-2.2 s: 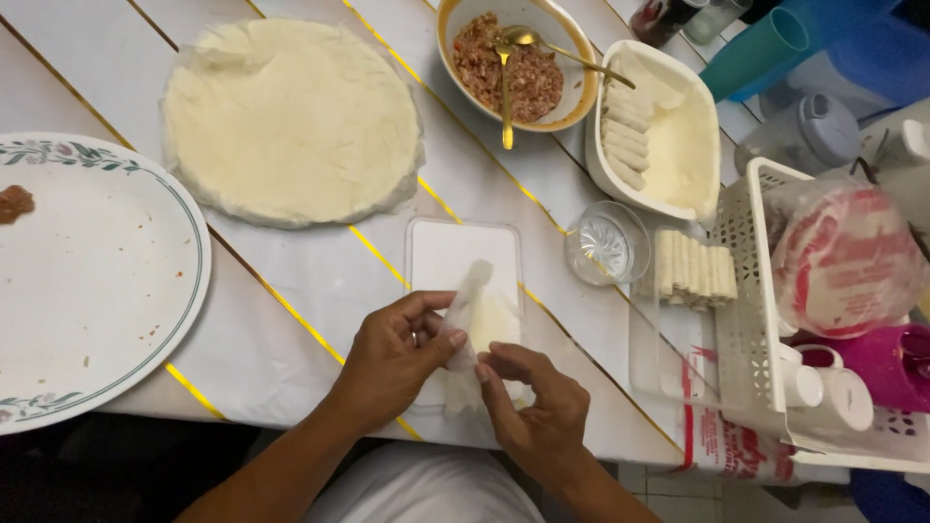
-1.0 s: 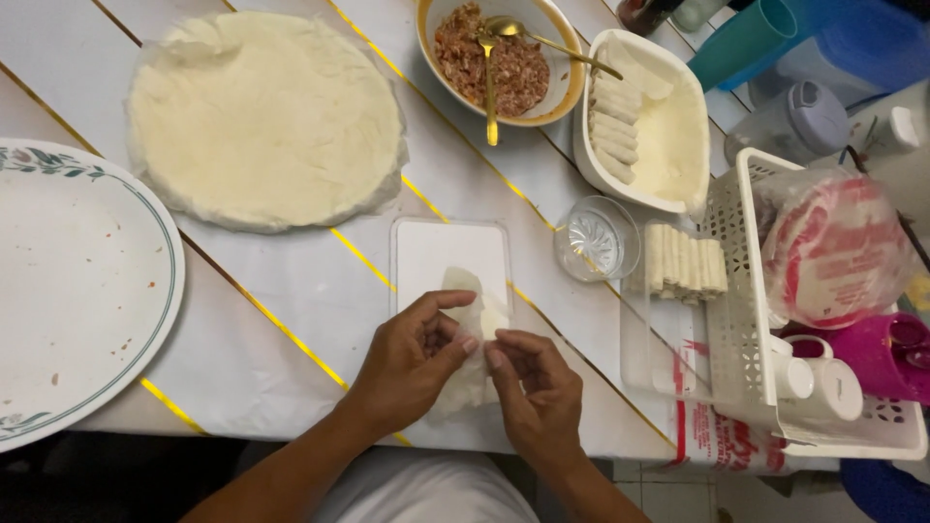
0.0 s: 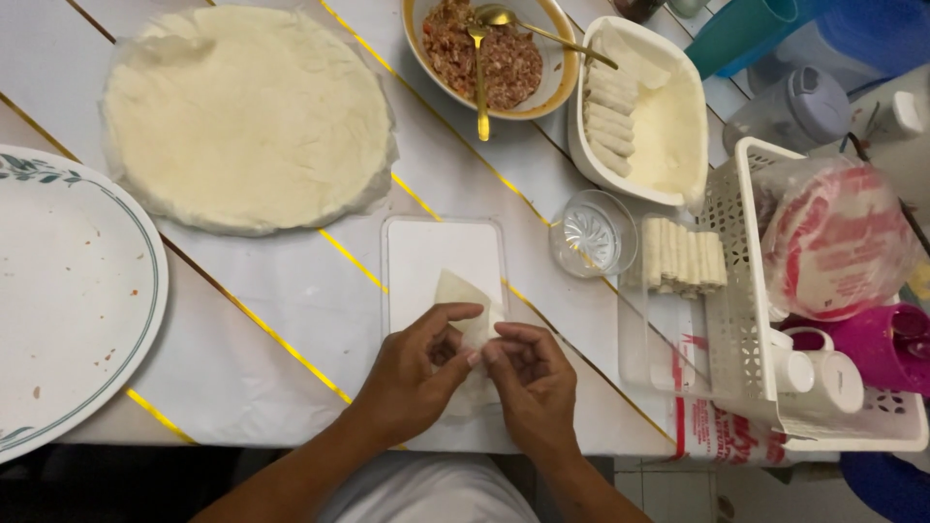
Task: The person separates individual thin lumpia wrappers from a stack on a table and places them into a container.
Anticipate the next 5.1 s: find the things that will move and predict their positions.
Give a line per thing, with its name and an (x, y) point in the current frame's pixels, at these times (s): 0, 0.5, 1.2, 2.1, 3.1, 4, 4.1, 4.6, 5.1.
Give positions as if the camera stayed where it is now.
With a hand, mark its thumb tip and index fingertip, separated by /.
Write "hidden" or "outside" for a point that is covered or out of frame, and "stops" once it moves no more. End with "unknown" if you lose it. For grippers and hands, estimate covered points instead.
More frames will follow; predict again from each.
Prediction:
thin translucent lumpia wrapper piece: (466, 338) (457, 342) (453, 341) (442, 327) (441, 334) (440, 343) stops
thin translucent lumpia wrapper piece: (480, 346) (471, 347) (466, 345) (454, 337) (453, 343) (455, 347) (455, 347) (455, 354) (454, 346)
left hand: (475, 355)/(481, 314) (456, 346)/(463, 305) (455, 348)/(465, 307) (448, 353)/(438, 297) (435, 341)/(439, 312) (435, 345)/(437, 310) (433, 345)/(434, 308) (419, 344)/(422, 308) (424, 348)/(431, 313)
right hand: (490, 351)/(496, 331) (491, 345)/(495, 331) (474, 347)/(484, 326) (461, 324)/(471, 312) (443, 361)/(464, 335) (451, 363)/(464, 346) (455, 364)/(465, 347) (477, 354)/(480, 338) (453, 348)/(459, 352)

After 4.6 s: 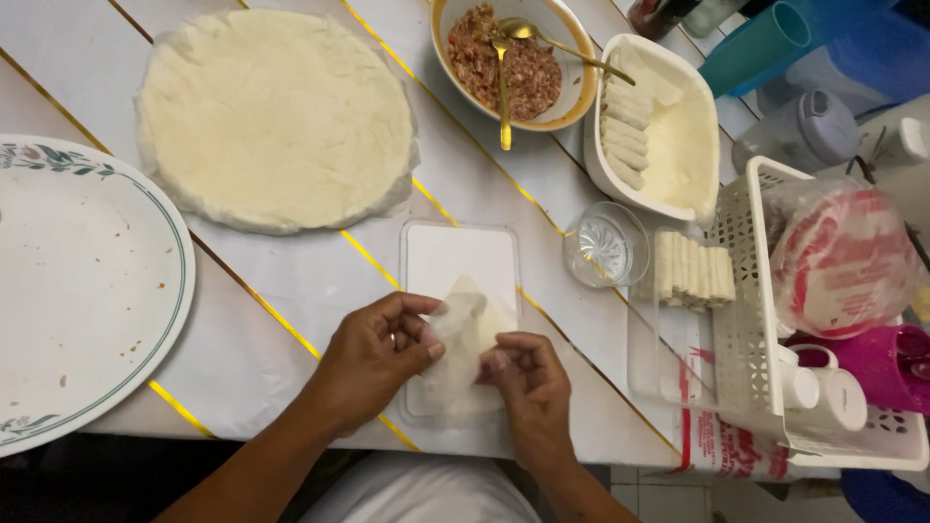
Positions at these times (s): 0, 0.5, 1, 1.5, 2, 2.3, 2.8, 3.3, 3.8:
thin translucent lumpia wrapper piece: (453, 353) (458, 348) (457, 355) (440, 341) (445, 346) (464, 354) (486, 363) (473, 343) (471, 352)
thin translucent lumpia wrapper piece: (475, 357) (475, 349) (478, 354) (493, 350) (490, 357) (507, 358) (524, 363) (555, 368) (570, 368)
left hand: (441, 346)/(444, 311) (447, 350)/(453, 317) (455, 324)/(453, 329) (406, 304)/(404, 308) (434, 331)/(413, 295) (456, 331)/(447, 295) (479, 337)/(479, 308) (428, 318)/(431, 291) (417, 319)/(423, 290)
right hand: (496, 358)/(498, 342) (474, 352)/(479, 356) (486, 356)/(491, 363) (522, 343)/(528, 349) (515, 362)/(519, 369) (539, 357)/(537, 366) (524, 347)/(505, 325) (578, 336)/(565, 339) (618, 349)/(612, 350)

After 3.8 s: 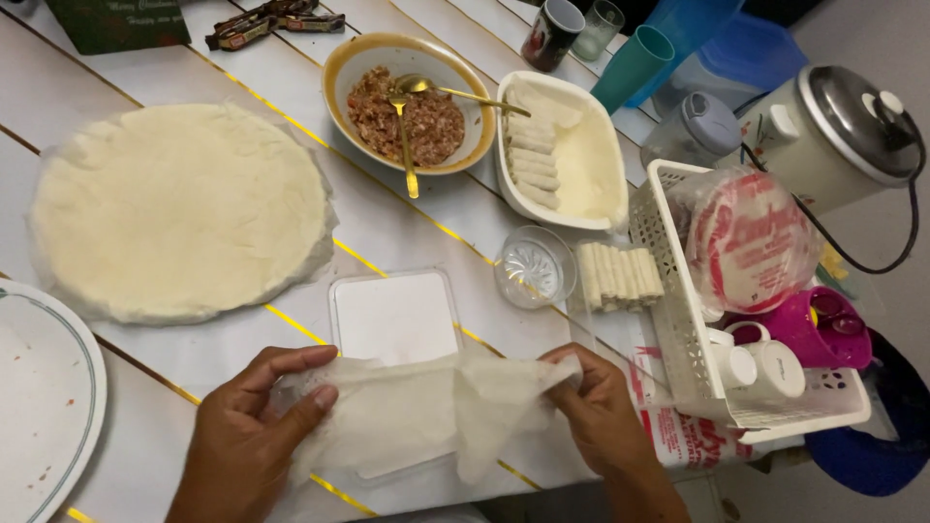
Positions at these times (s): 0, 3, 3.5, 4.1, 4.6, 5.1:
thin translucent lumpia wrapper piece: (375, 417) (545, 106) (551, 101) (551, 101) (551, 101) hidden
thin translucent lumpia wrapper piece: (501, 404) hidden (647, 305) (596, 222) (552, 184) (523, 147)
left hand: (329, 390)/(334, 358) (522, 76)/(514, 48) (649, 254)/(647, 186) (572, 188)/(575, 176) (520, 148)/(530, 132) (511, 98)/(508, 82)

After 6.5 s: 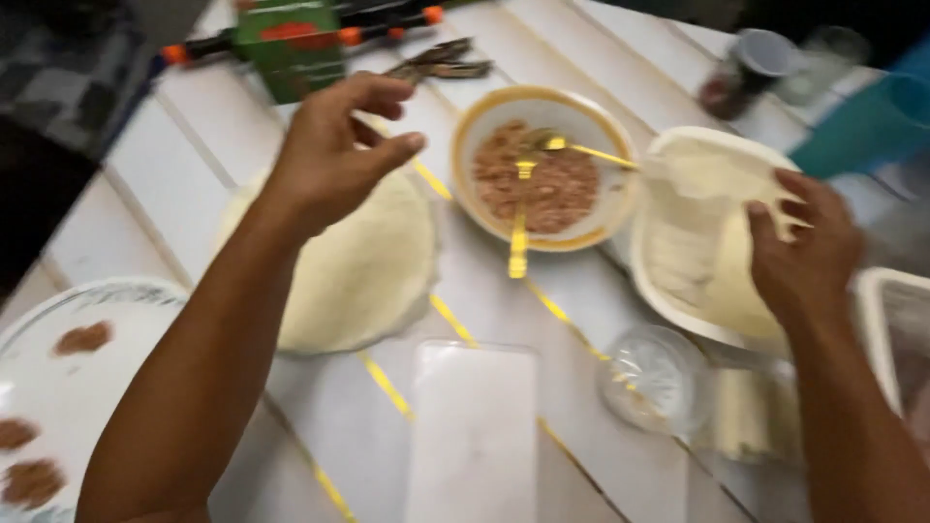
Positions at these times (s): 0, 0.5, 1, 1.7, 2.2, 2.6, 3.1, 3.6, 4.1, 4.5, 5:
large round lumpia wrapper: (337, 254) (337, 254) (337, 254) (337, 254) (323, 249) (331, 251) (332, 250) (328, 247) (329, 248) (332, 248) (315, 246)
left hand: (425, 140)/(416, 99) (219, 213)/(213, 173) (230, 188)/(222, 145) (262, 184)/(256, 158) (255, 174)/(256, 158) (288, 164)/(297, 143) (312, 157)/(324, 133) (320, 167)/(325, 140) (328, 174)/(341, 142) (325, 157)/(327, 165) (288, 162)/(287, 158)
right hand: (756, 204)/(774, 177) (462, 298)/(466, 254) (389, 298)/(390, 261) (412, 279)/(416, 250) (383, 169)/(370, 137) (380, 150)/(365, 132) (363, 145)/(349, 137) (344, 142)/(335, 125) (355, 150)/(338, 122) (355, 145)/(345, 119) (345, 137)/(340, 120)

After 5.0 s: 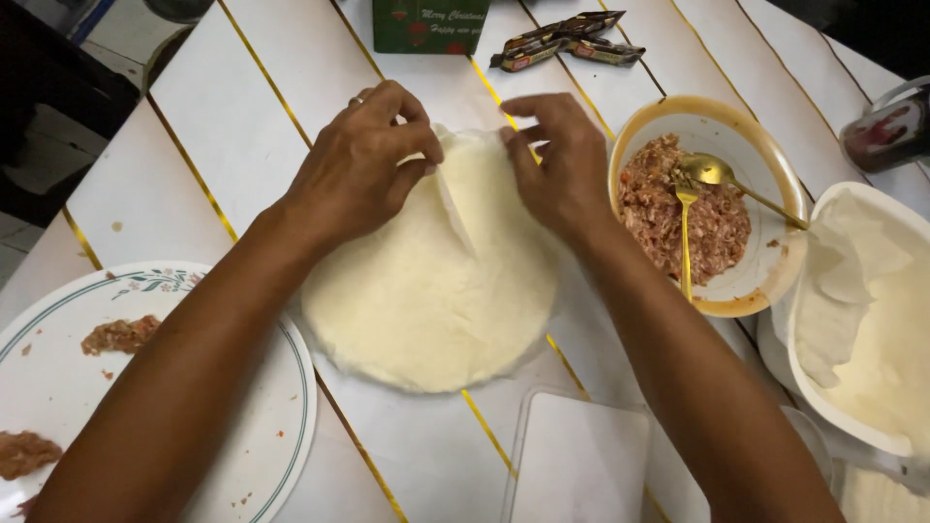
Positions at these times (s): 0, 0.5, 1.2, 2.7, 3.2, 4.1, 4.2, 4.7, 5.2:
large round lumpia wrapper: (432, 264) (426, 268) (419, 270) (425, 269) (421, 271) (417, 274) (416, 274) (413, 281) (406, 285)
left hand: (425, 159)/(433, 157) (417, 169)/(425, 142) (403, 256)/(437, 216) (432, 267)/(436, 277) (390, 245)/(420, 208) (397, 221)/(422, 188) (403, 222)/(429, 197) (395, 213)/(400, 214) (378, 222)/(383, 226)
right hand: (503, 138)/(503, 115) (442, 221)/(480, 236) (456, 211)/(455, 220) (485, 290)/(492, 239) (462, 297)/(465, 287) (466, 298)/(465, 283) (466, 299)/(466, 278) (461, 301)/(461, 273) (447, 260)/(451, 262)

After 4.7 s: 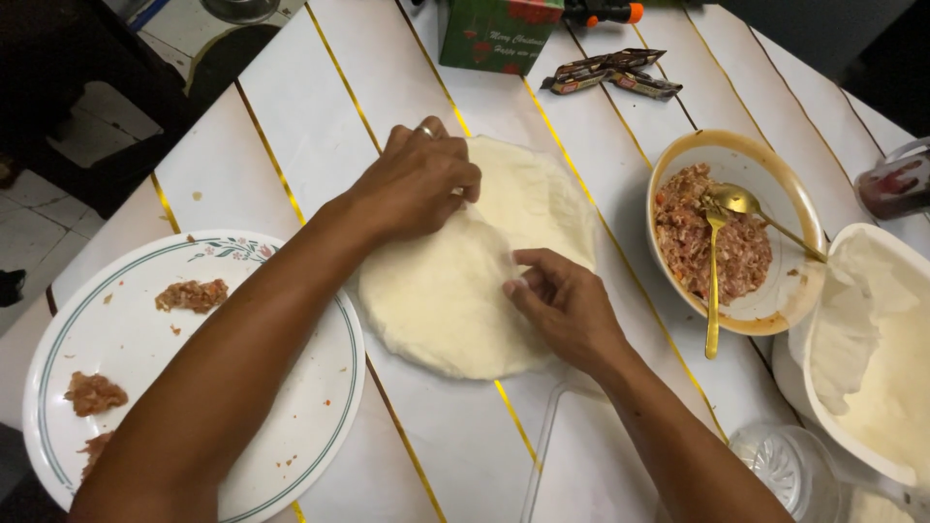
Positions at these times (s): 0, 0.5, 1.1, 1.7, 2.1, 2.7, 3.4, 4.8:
left hand: (458, 203)/(463, 204) (451, 207)/(456, 210) (453, 208)/(461, 205) (454, 222)/(456, 222) (475, 203)/(476, 209) (479, 191)/(491, 186) (473, 188)/(481, 183) (483, 207)/(493, 173)
right hand: (511, 289)/(511, 265) (504, 249)/(505, 253) (495, 241)/(487, 251) (505, 243)/(497, 255) (511, 246)/(507, 247) (520, 252)/(515, 246) (523, 298)/(527, 260) (514, 276)/(514, 251)

